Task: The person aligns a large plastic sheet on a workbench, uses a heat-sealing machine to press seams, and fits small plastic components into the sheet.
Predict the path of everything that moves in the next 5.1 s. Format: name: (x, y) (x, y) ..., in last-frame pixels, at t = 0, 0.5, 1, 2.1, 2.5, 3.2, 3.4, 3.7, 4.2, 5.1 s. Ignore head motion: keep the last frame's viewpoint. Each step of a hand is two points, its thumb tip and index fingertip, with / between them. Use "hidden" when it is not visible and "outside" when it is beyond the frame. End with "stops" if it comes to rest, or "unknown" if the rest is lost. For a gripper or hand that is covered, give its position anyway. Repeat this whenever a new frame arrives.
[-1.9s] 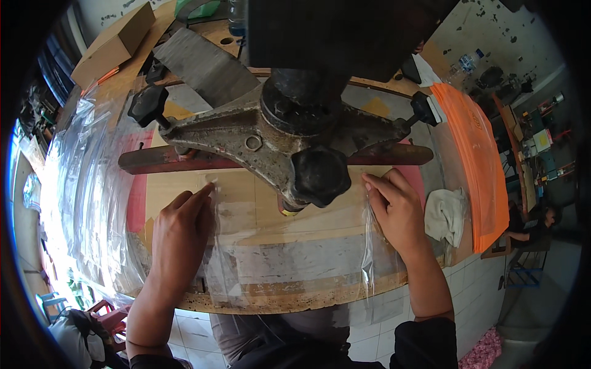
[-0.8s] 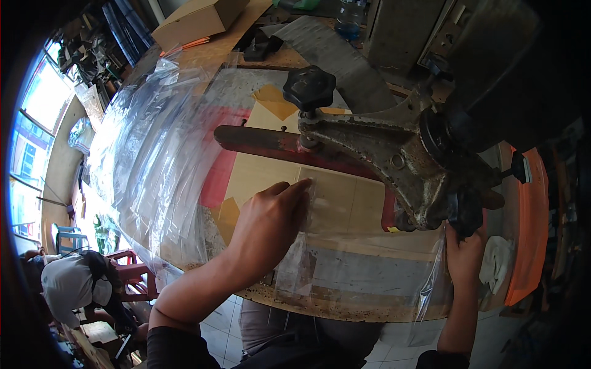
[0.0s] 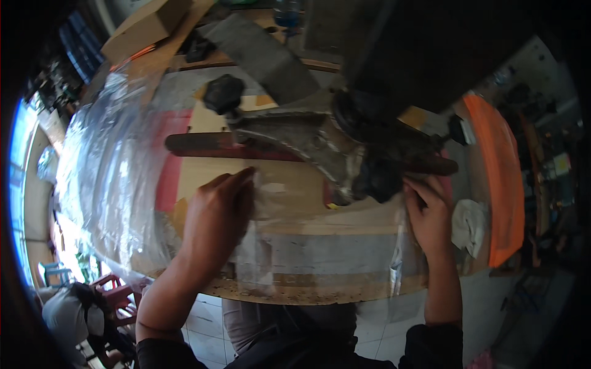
small white rectangular plastic piece: (467, 132) (467, 132) (467, 132) (467, 132) (464, 132) (464, 130) (462, 127) (464, 127) (483, 127) (391, 256)
clear plastic sheet: (331, 242) (332, 246) (331, 249) (345, 296) stops
left hand: (249, 187)/(252, 171) (245, 187)/(246, 172) (244, 187)/(245, 172) (253, 175)/(248, 169) (259, 179)/(253, 176) (265, 193)/(261, 191) (266, 193)/(262, 190) (265, 193)/(262, 192) (262, 194)/(262, 187) (362, 253)/(375, 237)
right hand: (409, 189)/(407, 177) (406, 190)/(404, 176) (404, 188)/(402, 177) (461, 162)/(469, 154) (462, 135)/(461, 128) (458, 139)/(469, 132) (457, 136)/(468, 129) (462, 134)/(466, 128) (480, 134)/(480, 125) (385, 251)/(403, 250)

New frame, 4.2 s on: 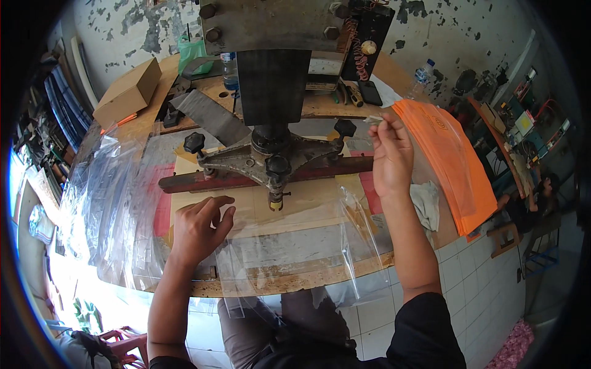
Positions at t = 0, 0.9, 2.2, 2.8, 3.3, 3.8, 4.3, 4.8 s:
small white rectangular plastic piece: (373, 120) (305, 218) (305, 215) (303, 213) stops
left hand: (229, 210)/(228, 205) (294, 227)/(296, 212) (299, 225)/(297, 218) (298, 221)/(296, 214) (295, 219)/(289, 214) (291, 217)/(297, 219) (291, 213)/(294, 211) (290, 213)/(293, 209)
right hand: (379, 126)/(378, 120) (311, 223)/(316, 214) (309, 220)/(311, 208) (311, 212)/(308, 204) (305, 223)/(306, 205) (307, 223)/(309, 203) (303, 232)/(307, 207) (303, 226)/(307, 213)

